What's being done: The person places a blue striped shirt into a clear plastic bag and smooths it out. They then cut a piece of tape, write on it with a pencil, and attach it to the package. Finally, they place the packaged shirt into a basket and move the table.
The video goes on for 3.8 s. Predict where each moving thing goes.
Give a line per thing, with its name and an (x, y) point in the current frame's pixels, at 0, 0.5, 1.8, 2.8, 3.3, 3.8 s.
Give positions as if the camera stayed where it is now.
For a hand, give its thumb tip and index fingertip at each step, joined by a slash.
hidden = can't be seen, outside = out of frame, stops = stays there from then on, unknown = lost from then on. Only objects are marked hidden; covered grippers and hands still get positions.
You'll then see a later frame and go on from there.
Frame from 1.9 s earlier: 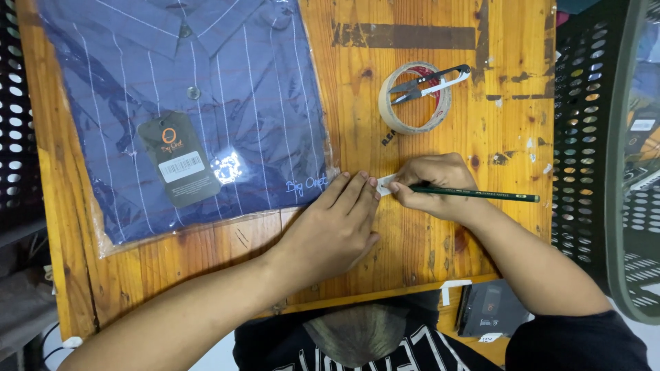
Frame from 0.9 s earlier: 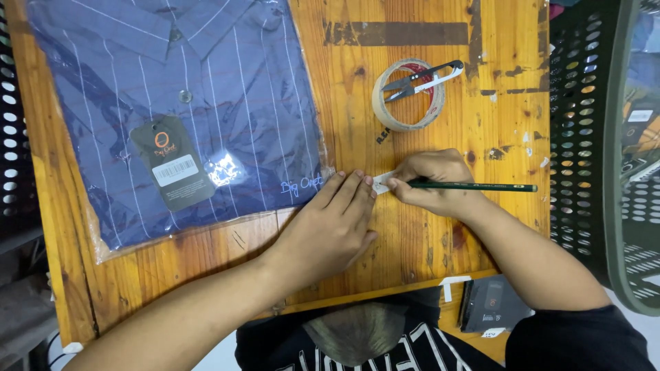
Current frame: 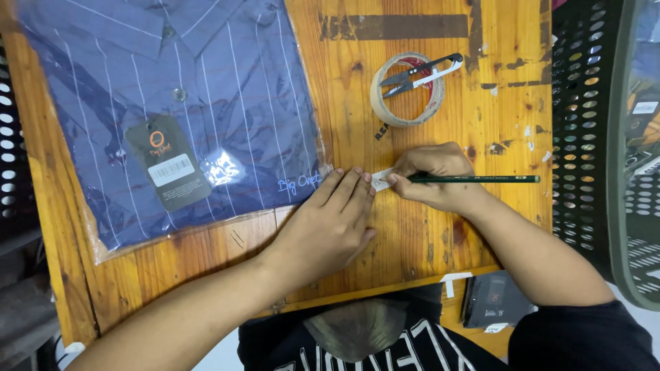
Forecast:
dark green pencil: (467, 179) (471, 180) (473, 183) (474, 182) (478, 183) (482, 185)
right hand: (388, 173)/(401, 184) (392, 172)/(405, 182) (391, 173)/(408, 186) (395, 174)/(407, 186) (398, 170)/(412, 185) (405, 169)/(417, 183)

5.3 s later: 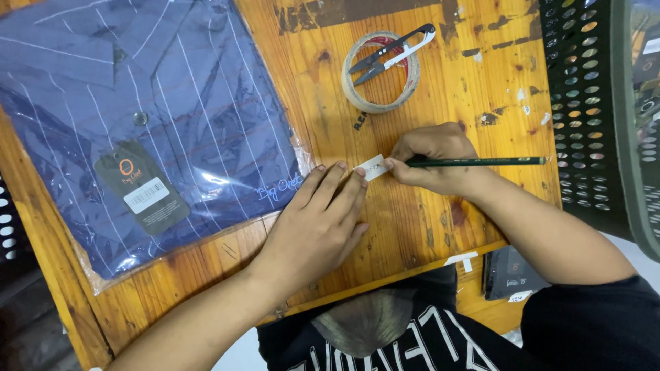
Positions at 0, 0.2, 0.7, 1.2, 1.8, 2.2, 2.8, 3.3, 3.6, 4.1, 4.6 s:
dark green pencil: (468, 162) (469, 158) (472, 160) (472, 158) (474, 158) (479, 153) (432, 206) (413, 211) (405, 214) (400, 229) (412, 212)
left hand: (369, 221)/(366, 181) (370, 223)/(363, 184) (368, 222)/(360, 187) (369, 222)/(361, 185) (368, 222)/(359, 185) (368, 223)/(360, 186) (366, 221)/(352, 192) (362, 227)/(347, 201) (359, 227)/(345, 203) (360, 219)/(348, 196) (355, 217)/(348, 194)
right hand: (385, 157)/(400, 168) (386, 156)/(402, 169) (386, 158)/(401, 170) (390, 151)/(403, 165) (389, 154)/(405, 167) (392, 150)/(405, 162) (386, 165)/(383, 158) (377, 168)/(374, 163) (377, 165)/(370, 169) (378, 174)/(373, 180) (377, 173)/(382, 174)

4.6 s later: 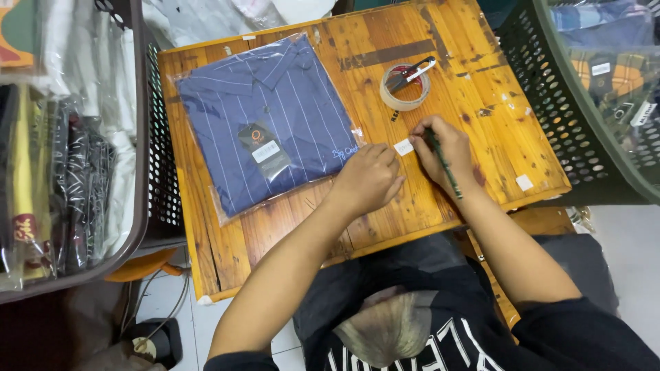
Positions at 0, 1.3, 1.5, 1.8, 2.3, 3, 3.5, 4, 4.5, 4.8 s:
small white label: (404, 146) (409, 154) (386, 163) (336, 158) (311, 143) stops
dark green pencil: (443, 161) (446, 180) (426, 198) (385, 178) (361, 144) (347, 148) (344, 160) (363, 149) (416, 153) (415, 141)
left hand: (401, 179)/(393, 164) (408, 165)/(398, 150) (386, 170)/(370, 153) (309, 166)/(309, 161) (262, 171)/(243, 139) (319, 177)/(310, 149) (321, 176)/(301, 146) (295, 183)/(250, 146) (221, 184)/(197, 182) (222, 188)/(202, 184)
right hand: (413, 138)/(417, 134) (430, 141)/(430, 152) (399, 154)/(406, 165) (342, 144)/(353, 149) (311, 142)/(326, 127) (322, 141)/(337, 124) (323, 139)/(337, 130) (364, 122)/(364, 112) (420, 121)/(417, 116) (351, 140)/(368, 135)

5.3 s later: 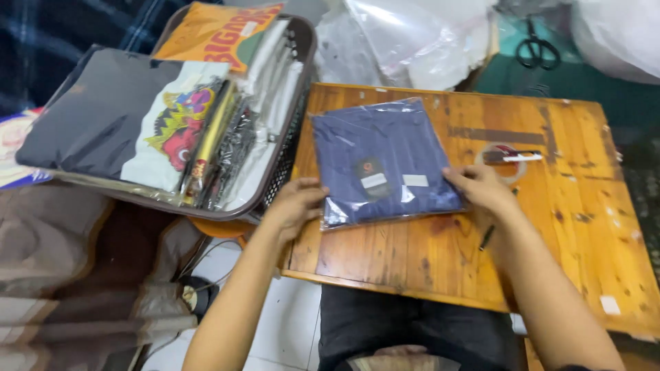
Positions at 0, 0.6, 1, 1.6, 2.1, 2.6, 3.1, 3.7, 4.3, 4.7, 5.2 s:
blue striped shirt in clear plastic bag: (387, 164) (391, 158) (356, 118) (308, 73) (289, 42) (290, 56) (292, 54) (298, 61) (300, 65) (293, 58) (300, 51)
small white label: (415, 180) (428, 150) (386, 123) (298, 56) hidden hidden hidden hidden hidden hidden hidden
left hand: (329, 189)/(317, 180) (346, 182)/(348, 175) (293, 160)/(291, 144) (278, 116)/(277, 113) (274, 128)/(275, 123) (282, 100)/(265, 76) (286, 98)/(265, 71) (292, 109)/(260, 69) (303, 113)/(276, 80) (288, 95)/(256, 61) (361, 141)/(351, 114)
right hand: (441, 176)/(450, 180) (454, 139)/(450, 128) (419, 105)/(417, 86) (314, 20)/(312, 15) (246, 50)/(251, 35) (299, 53)/(309, 26) (359, 153)/(360, 132) (532, 193)/(556, 175) (545, 204)/(563, 210) (543, 205)/(565, 195) (575, 175)/(591, 177)

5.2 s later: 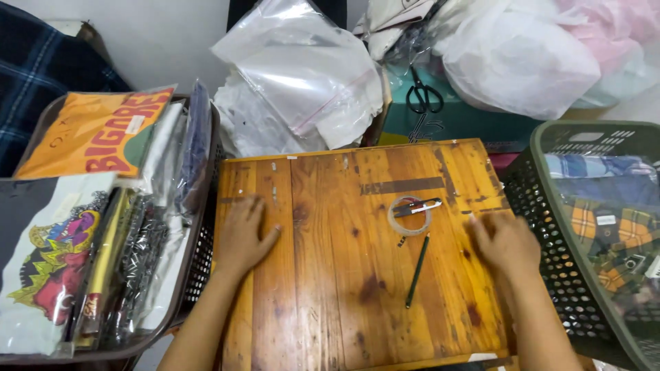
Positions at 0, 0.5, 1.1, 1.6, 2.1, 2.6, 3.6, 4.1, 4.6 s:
dark green pencil: (418, 271) (418, 271) (418, 271) (418, 271) (418, 271) (418, 271) (434, 252) hidden hidden
roll of clear tape: (409, 215) (409, 215) (409, 215) (409, 215) (415, 218) (430, 111) (428, 85) stops
black and white thread snips: (418, 207) (418, 207) (418, 207) (418, 207) (425, 209) (430, 161) (437, 82) stops
left hand: (276, 227)/(262, 200) (269, 216)/(222, 201) (272, 225)/(223, 210) (271, 221)/(227, 207) (269, 219)/(232, 206) (265, 224)/(230, 208) (266, 223)/(230, 207) (269, 228)/(231, 214) (268, 225)/(231, 213)
right hand: (470, 224)/(484, 220) (499, 203)/(509, 215) (519, 221)/(520, 238) (513, 223)/(524, 215) (409, 241)/(407, 207) (417, 118)/(434, 102) (455, 237)/(447, 241) (482, 135)/(483, 119) (456, 103)/(451, 105)

